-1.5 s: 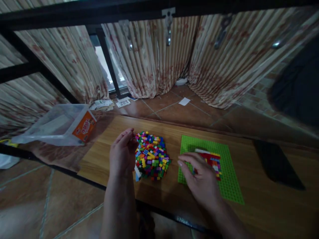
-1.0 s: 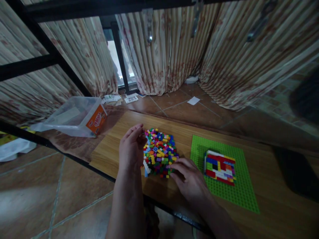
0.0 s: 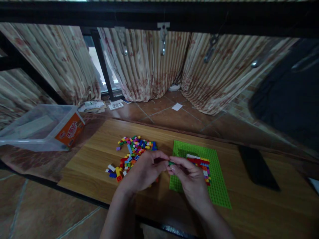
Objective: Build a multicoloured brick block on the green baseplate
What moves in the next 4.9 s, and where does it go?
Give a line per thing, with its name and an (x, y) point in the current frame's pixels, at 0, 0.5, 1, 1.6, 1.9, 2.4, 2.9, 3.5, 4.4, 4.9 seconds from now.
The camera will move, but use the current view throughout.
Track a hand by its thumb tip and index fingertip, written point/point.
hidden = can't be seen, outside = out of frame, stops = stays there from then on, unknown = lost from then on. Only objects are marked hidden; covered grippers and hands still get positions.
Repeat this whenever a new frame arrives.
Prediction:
small green brick: (170, 163) (175, 160) (202, 155) hidden hidden hidden hidden hidden hidden hidden
left hand: (169, 164)/(174, 164) (175, 161)/(178, 163) (175, 156)/(179, 159) (174, 157)/(178, 158) (173, 157)/(176, 158) (171, 156)/(175, 157) (170, 156)/(173, 155) (170, 155)/(173, 155) (177, 159)/(180, 158) (186, 161)/(187, 160)
right hand: (171, 166)/(170, 159) (177, 161)/(174, 161) (205, 155)/(200, 154) (197, 158)/(194, 160) (197, 158)/(194, 160) (198, 157)/(195, 158) (195, 155)/(193, 156) (192, 155)/(191, 156) (207, 149)/(202, 151) (190, 160)/(184, 158)

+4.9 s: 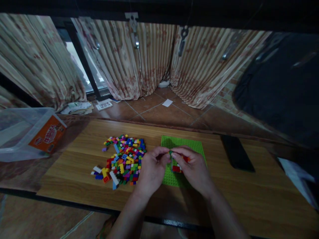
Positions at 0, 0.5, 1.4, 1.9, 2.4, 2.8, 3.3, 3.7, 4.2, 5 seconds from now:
small green brick: (171, 153) (175, 150) (180, 151) hidden hidden hidden hidden hidden hidden hidden
small yellow brick: hidden hidden hidden hidden hidden hidden (160, 151) (165, 152) (181, 147) hidden
left hand: (170, 155)/(172, 154) (168, 155)/(170, 154) (163, 154)/(165, 152) (162, 154)/(164, 151) (161, 153)/(162, 151) (160, 153)/(162, 151) (160, 153)/(162, 149) (165, 154)/(166, 149) stops
right hand: (173, 154)/(168, 152) (180, 151)/(176, 152) (182, 151)/(180, 153) (185, 147)/(183, 147) (179, 148)/(179, 146) (178, 148)/(178, 148) (184, 143)/(181, 145) (168, 153)/(165, 151) (182, 147)/(181, 148) (177, 150)/(176, 152)

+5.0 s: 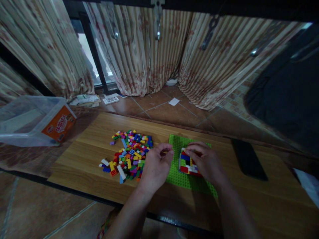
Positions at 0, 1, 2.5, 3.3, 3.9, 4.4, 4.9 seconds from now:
small yellow brick: hidden hidden hidden hidden hidden (142, 140) (160, 143)
left hand: (173, 152)/(175, 148) (174, 152)/(176, 150) (176, 163)/(187, 152) (176, 157)/(184, 150) (150, 137)/(150, 134) (150, 139)/(152, 135) (171, 152)/(175, 152)
right hand: (186, 150)/(184, 152) (186, 150)/(186, 152) (187, 145)/(185, 148) (186, 149)/(183, 149) (167, 169)/(163, 171) (147, 180)/(144, 184) (176, 155)/(176, 155)

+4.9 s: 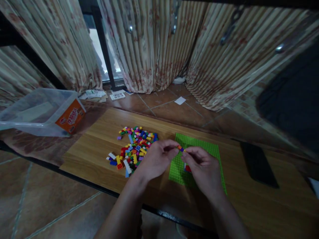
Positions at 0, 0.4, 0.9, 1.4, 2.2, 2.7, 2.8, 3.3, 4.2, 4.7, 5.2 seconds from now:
small yellow brick: (167, 140) (182, 144) (200, 147) (189, 149) (190, 149) hidden hidden hidden hidden hidden hidden
small purple brick: (182, 150) (184, 150) (177, 147) hidden hidden hidden hidden hidden hidden (202, 154) hidden
small orange brick: (179, 147) hidden hidden hidden hidden hidden hidden (181, 152) hidden hidden (193, 150)
left hand: (178, 150)/(182, 151) (184, 153)/(188, 154) (177, 149)/(181, 150) (184, 158)/(191, 152) (184, 158)/(190, 152) (185, 159)/(189, 154) (185, 159)/(189, 154) (181, 153)/(186, 152) (190, 154)/(194, 149) (200, 159)/(203, 159) (193, 153)/(194, 154)
right hand: (183, 154)/(183, 154) (186, 153)/(184, 151) (203, 148)/(198, 147) (193, 149)/(187, 150) (194, 147)/(190, 146) (191, 147)/(188, 147) (190, 147)/(188, 147) (213, 141)/(209, 142) (209, 155)/(206, 155) (205, 156)/(198, 155) (209, 151)/(203, 151)

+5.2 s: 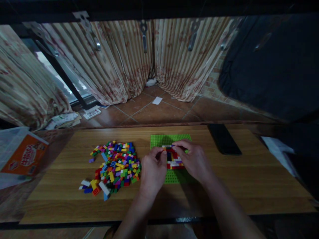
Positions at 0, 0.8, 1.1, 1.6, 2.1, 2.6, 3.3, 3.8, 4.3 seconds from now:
small orange brick: (164, 149) hidden hidden hidden hidden (164, 150) (166, 151) (181, 149) (179, 150)
right hand: (176, 146)/(172, 147) (179, 151)/(175, 151) (178, 151)/(174, 150) (177, 146)/(180, 145) (175, 147)/(177, 147) (177, 145)/(174, 145) (168, 151)/(165, 151) (181, 149)/(181, 150) (179, 150)/(180, 150)

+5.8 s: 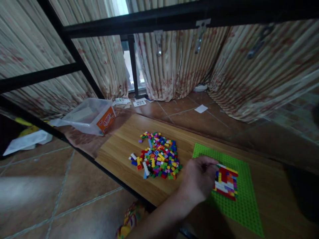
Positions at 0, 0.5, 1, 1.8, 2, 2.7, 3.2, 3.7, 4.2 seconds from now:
small red-orange brick: hidden hidden hidden hidden (151, 158) (252, 179) (237, 181) (236, 180) (235, 180)
left hand: (215, 167)/(220, 166) (211, 164)/(216, 162) (188, 145)/(191, 143) (124, 128)/(124, 127) (127, 129)/(127, 127) (173, 135)/(170, 133) (204, 152)/(200, 149) (206, 157)/(205, 155) (203, 156)/(203, 154)

